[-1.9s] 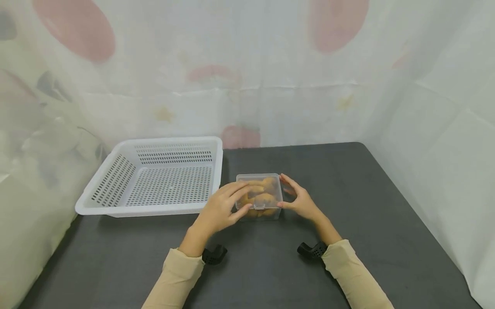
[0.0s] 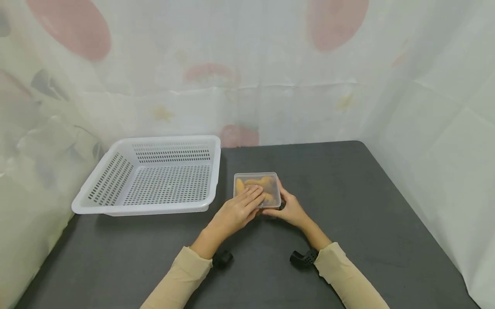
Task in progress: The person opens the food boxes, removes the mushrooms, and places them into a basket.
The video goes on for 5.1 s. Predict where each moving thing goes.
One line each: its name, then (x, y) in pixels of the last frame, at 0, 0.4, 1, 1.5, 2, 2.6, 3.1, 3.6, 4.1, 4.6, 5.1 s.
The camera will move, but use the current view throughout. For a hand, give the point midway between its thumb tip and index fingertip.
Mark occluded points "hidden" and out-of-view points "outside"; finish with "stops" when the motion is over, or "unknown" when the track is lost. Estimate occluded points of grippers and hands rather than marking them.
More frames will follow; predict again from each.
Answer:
clear hinged food box lid: (257, 190) (257, 190) (257, 190) (256, 190) (256, 190) (256, 189) (256, 186) (257, 183) (256, 182) stops
left hand: (255, 204) (256, 203) (255, 205) (258, 205) (256, 205) (257, 203) (253, 199) (251, 196) (239, 202) (236, 211) (236, 205)

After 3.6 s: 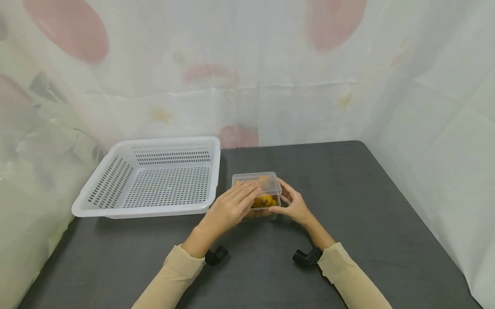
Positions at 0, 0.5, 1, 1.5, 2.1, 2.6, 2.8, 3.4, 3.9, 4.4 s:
clear hinged food box lid: (257, 184) (257, 183) (257, 182) (256, 179) (255, 172) (255, 166) (255, 164) (254, 160) stops
left hand: (251, 197) (239, 203) (236, 212) (237, 206) (236, 189) (234, 176) (234, 171) (235, 158) (236, 152) (239, 152)

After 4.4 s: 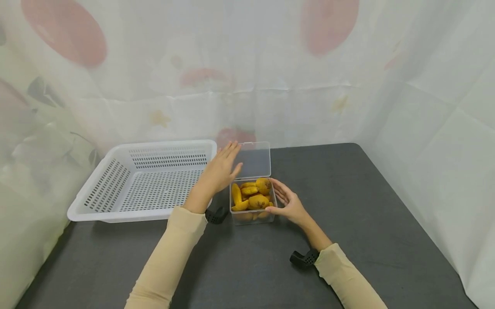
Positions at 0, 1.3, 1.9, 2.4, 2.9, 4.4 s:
small yellow mushroom: (237, 198) (237, 198) (237, 195) (238, 194) (240, 191) (200, 172)
left hand: (236, 154) (237, 195) (238, 208) (239, 207) (237, 204) (194, 183)

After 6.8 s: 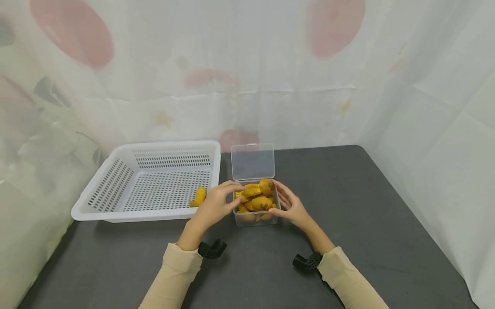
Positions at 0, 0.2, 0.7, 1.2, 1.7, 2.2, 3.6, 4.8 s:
curved yellow mushroom: (250, 192) (250, 192) (251, 192) (251, 192) (251, 192) (251, 191) (250, 186) (224, 182)
left hand: (239, 195) (245, 194) (249, 193) (249, 193) (249, 193) (249, 190) (248, 182) (219, 177)

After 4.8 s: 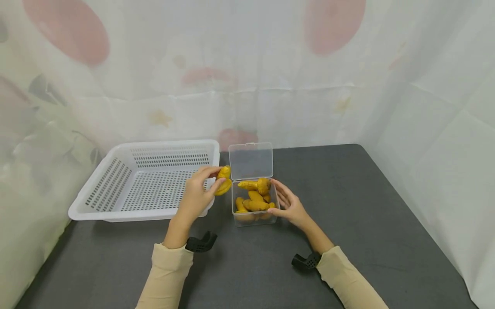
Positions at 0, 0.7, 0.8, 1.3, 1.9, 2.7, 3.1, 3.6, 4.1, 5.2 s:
curved yellow mushroom: (224, 181) (194, 176) (190, 176) (153, 206) stops
left hand: (218, 176) (186, 170) (182, 170) (178, 172) (196, 174) (226, 183) (241, 185) stops

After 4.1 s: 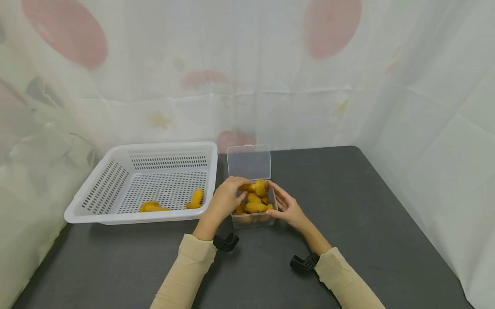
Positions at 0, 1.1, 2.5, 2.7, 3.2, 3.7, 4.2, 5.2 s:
yellow mushroom with brown-tipped cap: (255, 187) (257, 183) (216, 172) (210, 171) (196, 171) (189, 173) (191, 178) (180, 176)
left hand: (244, 190) (242, 187) (204, 176) (197, 176) (182, 176) (175, 179) (179, 178) (207, 183)

